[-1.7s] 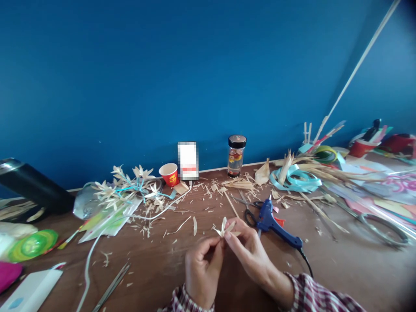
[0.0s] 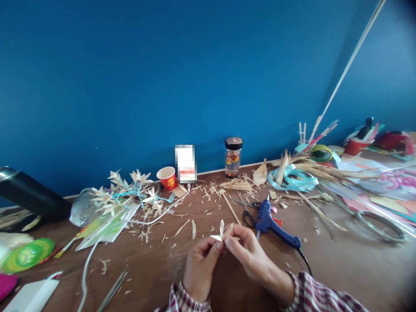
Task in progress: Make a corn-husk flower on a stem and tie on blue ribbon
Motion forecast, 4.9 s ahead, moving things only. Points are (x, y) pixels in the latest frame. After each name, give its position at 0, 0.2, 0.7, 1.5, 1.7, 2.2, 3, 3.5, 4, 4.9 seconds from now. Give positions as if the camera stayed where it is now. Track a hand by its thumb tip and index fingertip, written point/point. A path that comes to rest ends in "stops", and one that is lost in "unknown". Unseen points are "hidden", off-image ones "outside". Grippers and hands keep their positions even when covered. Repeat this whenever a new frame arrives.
corn-husk flower on thin stem: (220, 235) (221, 236) (221, 233) (173, 220) (175, 222) (194, 227) (189, 225) (189, 223) (191, 225) (192, 226)
blue hot glue gun: (270, 222) (270, 222) (270, 222) (270, 222) (270, 222) (270, 222) (270, 222) (270, 222) (270, 222) (278, 204)
left hand: (221, 242)/(223, 252) (222, 244)/(227, 244) (223, 243)/(225, 251) (174, 230)/(176, 228) (176, 232)/(179, 231) (192, 237)/(193, 239) (192, 234)/(190, 229) (192, 235)/(190, 229) (192, 235)/(191, 231) (192, 234)/(195, 235)
right hand: (226, 237)/(228, 248) (225, 238)/(228, 250) (228, 237)/(229, 249) (209, 245)/(208, 243) (202, 253)/(201, 247) (215, 248)/(209, 246) outside unknown

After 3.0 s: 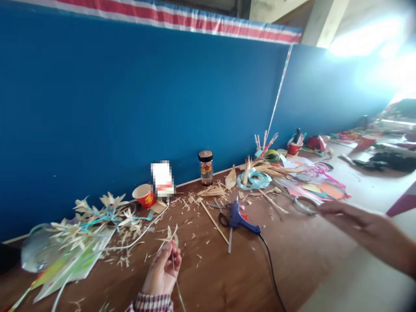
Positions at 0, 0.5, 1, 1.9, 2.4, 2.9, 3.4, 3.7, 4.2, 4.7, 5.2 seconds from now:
blue hot glue gun: (239, 219) (239, 219) (239, 219) (240, 204) (224, 216) (221, 262) (210, 230) (241, 213) (305, 198) (276, 196) (269, 201)

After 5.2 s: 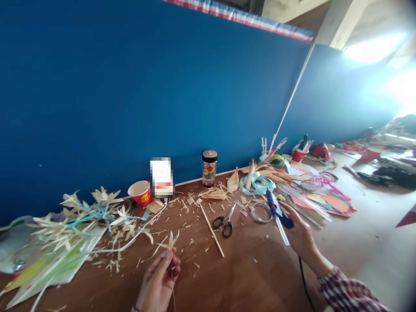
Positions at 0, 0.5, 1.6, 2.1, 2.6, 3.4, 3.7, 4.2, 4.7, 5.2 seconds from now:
blue hot glue gun: (276, 211) (259, 219) (209, 258) stops
left hand: (173, 254)/(173, 249) (173, 254)/(174, 251) (173, 255)/(177, 258) (178, 256)/(178, 254) (174, 255)/(179, 255) stops
right hand: (277, 219)/(281, 203) (259, 231)/(259, 214) (214, 265)/(221, 292) (214, 264)/(221, 289) (214, 264)/(220, 289) (211, 267)/(216, 283) (211, 269)/(214, 282) (210, 269)/(213, 280) (210, 268)/(213, 279) (211, 267)/(217, 284)

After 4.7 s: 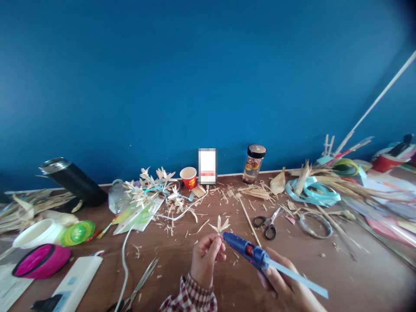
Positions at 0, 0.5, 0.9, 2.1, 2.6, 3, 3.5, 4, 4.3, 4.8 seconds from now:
corn-husk flower on thin stem: (220, 227) (219, 227) (220, 227) (219, 226) (218, 226) (195, 215) (168, 214) (173, 214) (206, 220) (210, 223)
blue hot glue gun: (251, 252) (252, 253) (251, 252) (258, 238) (318, 228) (320, 230) (325, 233) stops
single corn-husk petal: (194, 215) (194, 215) (194, 215) (194, 215) (194, 215) (193, 215) (192, 215) (204, 216) (211, 216) (214, 218)
left hand: (220, 237)/(222, 242) (219, 237)/(222, 241) (220, 237)/(222, 241) (220, 236)/(222, 238) (221, 236)/(221, 236) (196, 226)/(194, 223) (171, 220)/(169, 220) (177, 221)/(174, 220) (207, 229)/(208, 229) (212, 232)/(212, 230)
right hand: (263, 262)/(261, 273) (262, 261)/(266, 280) (263, 262)/(265, 278) (274, 257)/(263, 240) (326, 243)/(326, 230) unknown

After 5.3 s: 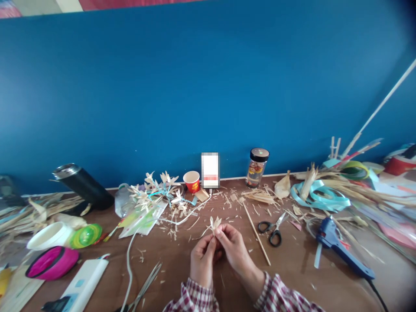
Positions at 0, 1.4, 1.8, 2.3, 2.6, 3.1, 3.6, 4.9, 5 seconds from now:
left hand: (217, 237)/(217, 235) (214, 237)/(215, 235) (215, 238)/(217, 236) (215, 238)/(217, 245) (217, 238)/(218, 241) (214, 235)/(212, 231) (213, 234)/(211, 231) (214, 235)/(214, 237) (214, 235)/(214, 237)
right hand: (217, 229)/(219, 235) (216, 232)/(216, 231) (215, 233)/(215, 239) (215, 234)/(215, 242) (215, 233)/(215, 241) (215, 233)/(214, 239) (212, 234)/(210, 239) (216, 241)/(213, 237) (216, 241)/(213, 237)

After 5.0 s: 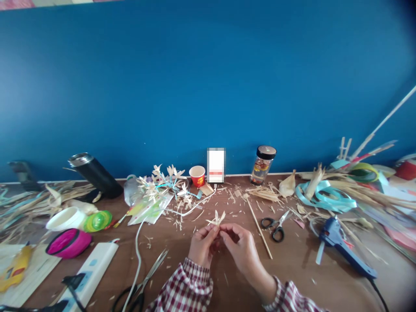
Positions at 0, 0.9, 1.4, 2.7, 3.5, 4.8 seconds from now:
single corn-husk petal: (222, 217) (218, 214) (220, 215) (213, 215) stops
left hand: (219, 226)/(219, 228) (216, 225)/(216, 226) (218, 226)/(218, 226) (214, 224)/(214, 225) (213, 224)/(212, 228) (217, 228)/(212, 237)
right hand: (221, 232)/(218, 228) (226, 233)/(218, 227) (224, 235)/(217, 228) (221, 235)/(220, 230) (221, 237)/(219, 240) (218, 241)/(216, 247)

